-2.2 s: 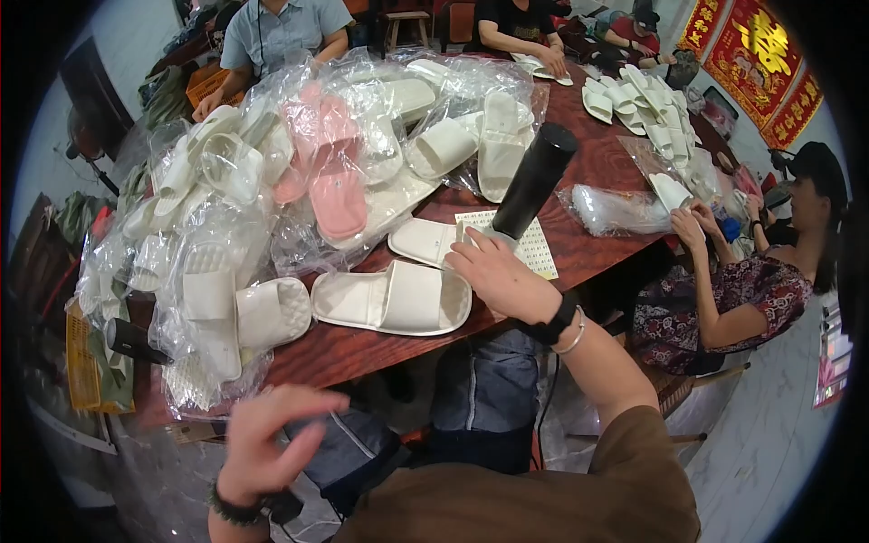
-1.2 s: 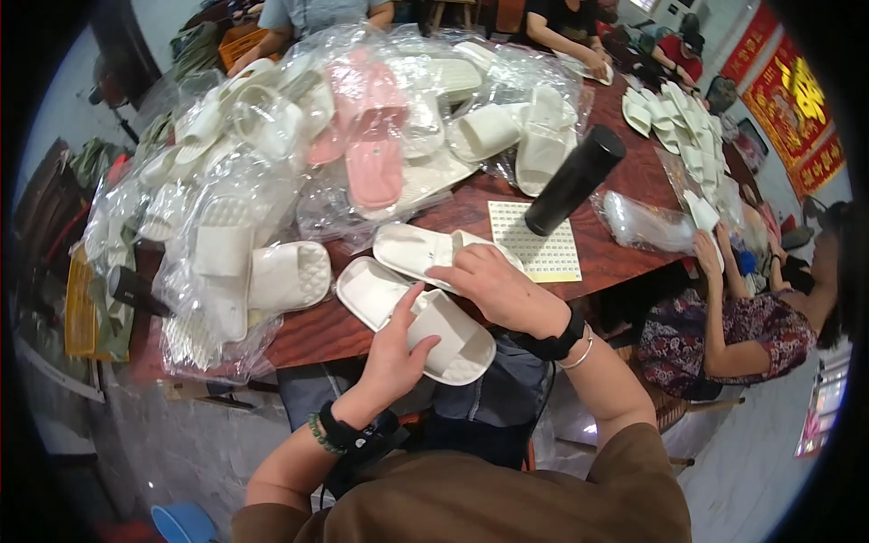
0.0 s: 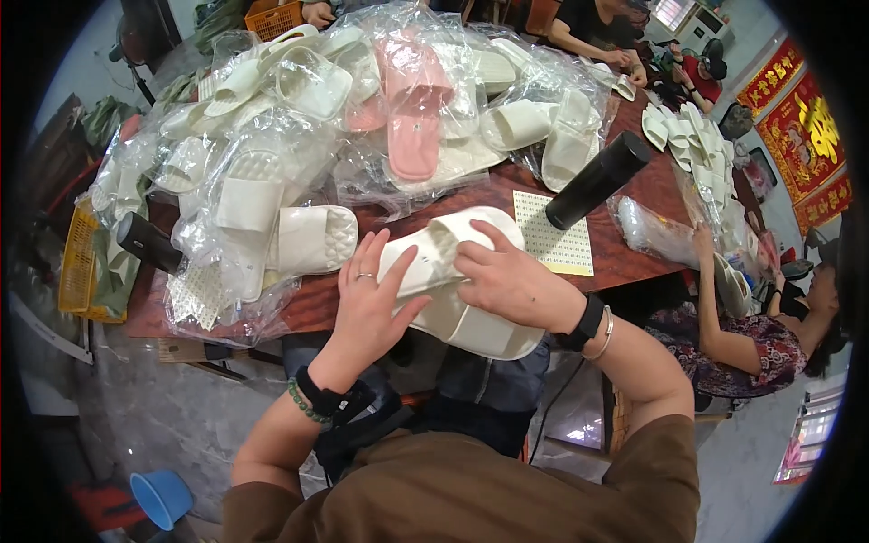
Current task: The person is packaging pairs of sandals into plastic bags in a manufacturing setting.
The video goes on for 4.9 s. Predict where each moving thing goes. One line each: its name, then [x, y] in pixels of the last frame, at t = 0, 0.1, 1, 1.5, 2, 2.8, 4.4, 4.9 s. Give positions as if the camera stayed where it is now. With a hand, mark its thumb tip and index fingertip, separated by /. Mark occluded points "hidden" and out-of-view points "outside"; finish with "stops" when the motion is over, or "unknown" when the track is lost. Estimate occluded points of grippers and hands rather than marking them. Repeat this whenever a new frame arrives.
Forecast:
white slide sandal: [437, 252] [435, 240] [412, 245] [389, 255] [389, 246] stops
white slide sandal: [459, 320] [462, 317] [466, 274] [446, 277] [447, 264] [452, 254] stops
left hand: [415, 300]/[410, 252] [418, 304]/[415, 256] [406, 313]/[405, 272] [405, 324]/[395, 279] [436, 340]/[430, 288] [442, 329]/[437, 287] unknown
right hand: [477, 298]/[482, 296] [468, 292]/[471, 286] [512, 285]/[514, 257] [458, 273]/[462, 214] [458, 241]/[466, 201] [530, 257]/[529, 255] stops

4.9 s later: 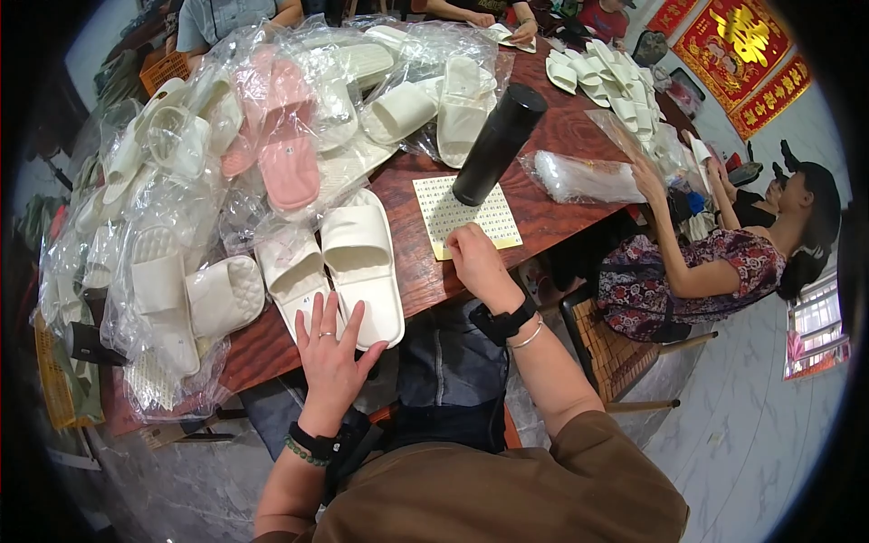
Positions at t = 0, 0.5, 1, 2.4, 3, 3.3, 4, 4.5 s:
small size sticker: hidden hidden hidden hidden hidden hidden [454, 245] [376, 297]
right hand: [456, 247]/[451, 242] [454, 247]/[452, 242] [457, 245]/[450, 242] [455, 247]/[452, 242] [454, 243]/[454, 238] [451, 242]/[456, 241] [449, 257]/[455, 255] [376, 302]/[383, 295]

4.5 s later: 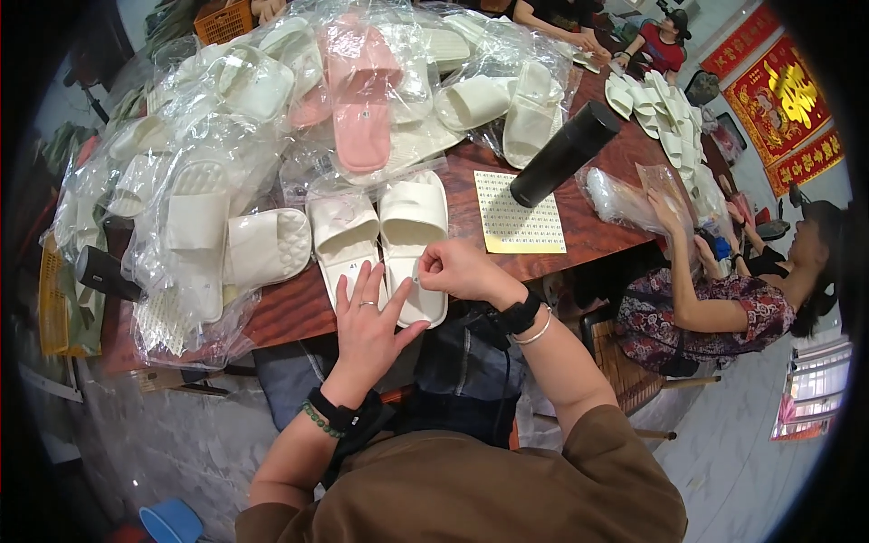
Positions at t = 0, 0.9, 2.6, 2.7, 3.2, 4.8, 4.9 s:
white slide sandal: [348, 247] [348, 247] [348, 247] [348, 247] [345, 251] [498, 358] [515, 356]
white slide sandal: [413, 244] [413, 244] [413, 244] [413, 244] [413, 247] [544, 296] [568, 295]
left hand: [422, 323]/[408, 281] [423, 324]/[414, 282] [422, 323]/[414, 281] [422, 324]/[415, 282] [372, 333]/[369, 297] [348, 332]/[354, 317] [348, 330]/[353, 315]
right hand: [418, 281]/[425, 276] [422, 270]/[427, 265] [415, 257]/[430, 250] [416, 258]/[430, 253] [422, 309]/[412, 323] [544, 383]/[536, 349] [564, 383]/[557, 349]

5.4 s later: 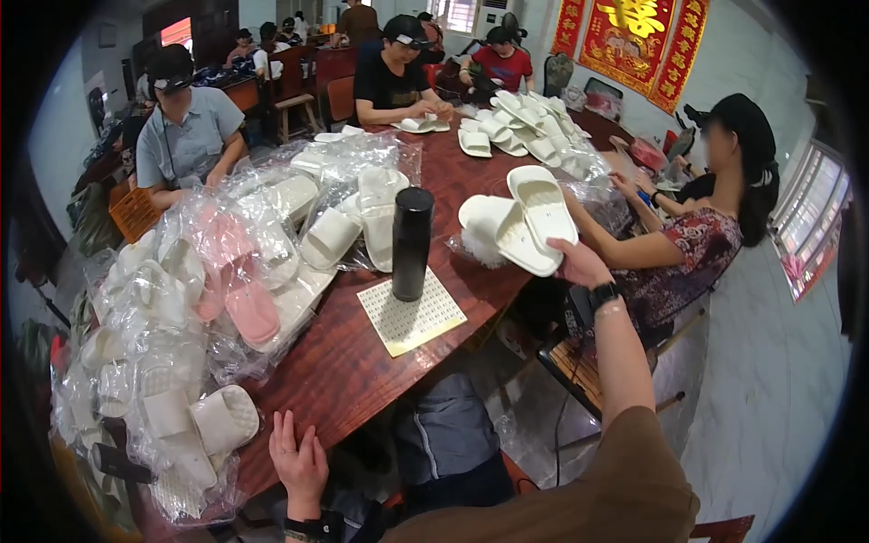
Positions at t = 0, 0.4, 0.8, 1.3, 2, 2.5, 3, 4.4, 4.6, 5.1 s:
white slide sandal: [489, 225] [462, 205] stops
white slide sandal: [540, 220] [496, 187] stops
white slide sandal marked 40: [171, 426] [171, 426] [171, 426] [187, 407] [223, 414] [300, 449] [326, 418] [350, 420] [365, 418] [344, 437]
white slide sandal marked 41: [219, 424] [219, 424] [219, 424] [237, 412] [278, 424] [326, 402] [353, 373] [356, 371] [352, 365] [351, 382]
clear plastic bag: [190, 438] [190, 438] [190, 438] [203, 420] [240, 429] [305, 454] [335, 426] [358, 421] [372, 413] [360, 418]
left hand: [310, 441]/[309, 429] [323, 436]/[321, 422] [223, 466]/[201, 465] [188, 425]/[140, 411] [212, 466]/[217, 448] [298, 505]/[290, 489] [347, 482]/[339, 460] [272, 416]/[271, 416] [279, 423]/[278, 422] [286, 392]/[268, 394]
right hand: [548, 236]/[542, 233] [515, 220]/[507, 223] [459, 389]/[440, 386] [377, 483]/[364, 477] [340, 466]/[321, 434] [371, 439]/[362, 404] [422, 438]/[400, 428] [411, 414]/[412, 398] [416, 409]/[409, 391] [387, 436]/[393, 406]

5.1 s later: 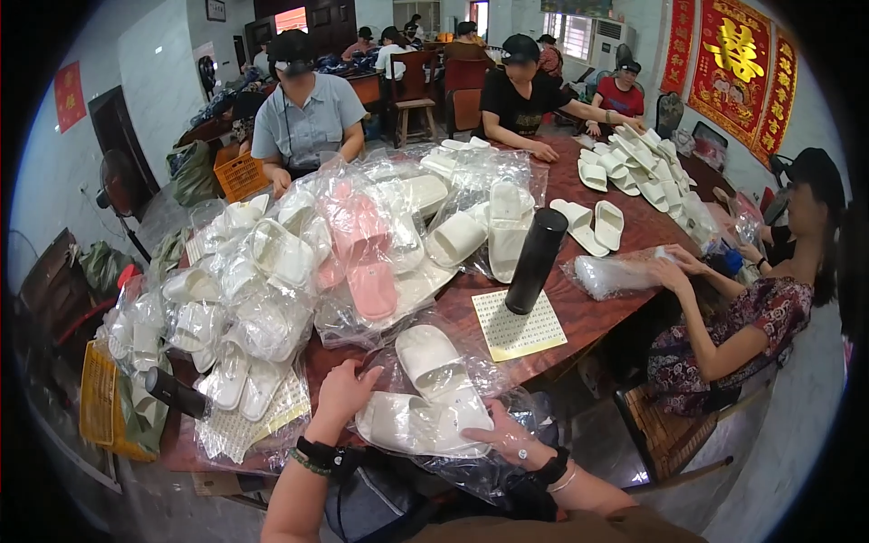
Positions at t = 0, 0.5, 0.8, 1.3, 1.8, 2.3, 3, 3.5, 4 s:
white slide sandal marked 40: [418, 426] [428, 430] [418, 440] [424, 442] [568, 479] [613, 363] [424, 403] [399, 408] [386, 400]
white slide sandal marked 41: [441, 377] [445, 378] [436, 380] [446, 379] [552, 407] [710, 395] [455, 354] [439, 369] [453, 402]
clear plastic bag: [441, 411] [441, 411] [447, 411] [451, 419] [435, 409] [434, 396] [391, 388] [420, 394] [420, 394]
left hand: [379, 371]/[357, 369] [376, 376]/[364, 376] [368, 373]/[357, 375] [367, 369]/[356, 374] [358, 357]/[349, 364] [344, 361]/[340, 369] [336, 418]/[326, 413] [385, 412]/[362, 383] [369, 390]/[376, 355]
right hand: [463, 434]/[474, 408] [477, 416]/[483, 399] [457, 435]/[467, 399] [457, 437]/[471, 401] [616, 436]/[608, 409] [661, 392]/[643, 376] [477, 402]/[483, 386] [462, 418]/[454, 419] [470, 459]/[460, 467]

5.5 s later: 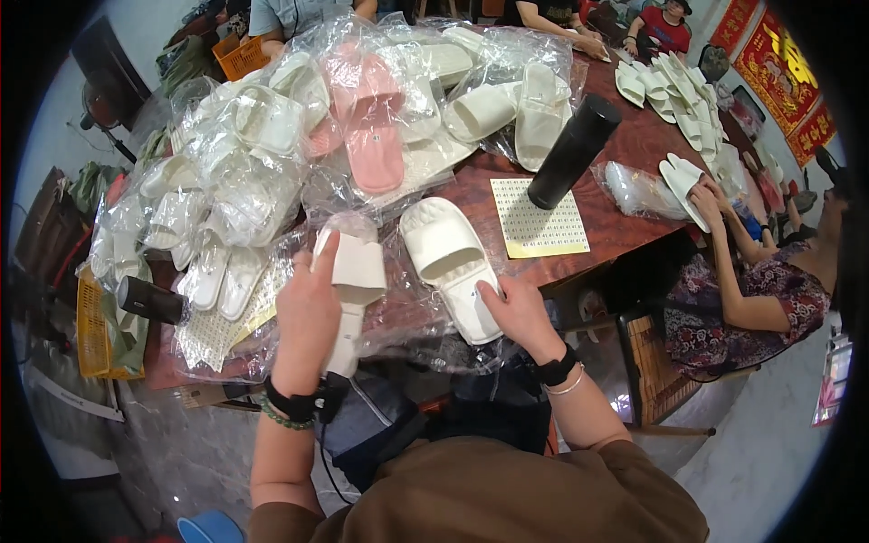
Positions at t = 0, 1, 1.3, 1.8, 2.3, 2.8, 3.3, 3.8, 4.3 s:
white slide sandal marked 40: [348, 288] [343, 270] [373, 283] [389, 287] [380, 276] [369, 271] stops
white slide sandal marked 41: [455, 267] [451, 282] [446, 283] [447, 269] [446, 269] [442, 260] stops
left hand: [319, 282]/[329, 234] [317, 254]/[323, 215] [333, 280]/[322, 225] [358, 277]/[355, 227] [353, 268]/[332, 225] [409, 332]/[410, 294] [447, 345]/[453, 305] [443, 337]/[448, 300] [432, 333]/[434, 302]
right hand: [479, 289]/[492, 296] [475, 304]/[486, 318] [472, 301]/[481, 315] [463, 296]/[470, 315] [468, 302]/[489, 302] [473, 323]/[471, 293] [475, 317]/[472, 289] [474, 316]/[470, 286] [466, 312]/[464, 284]

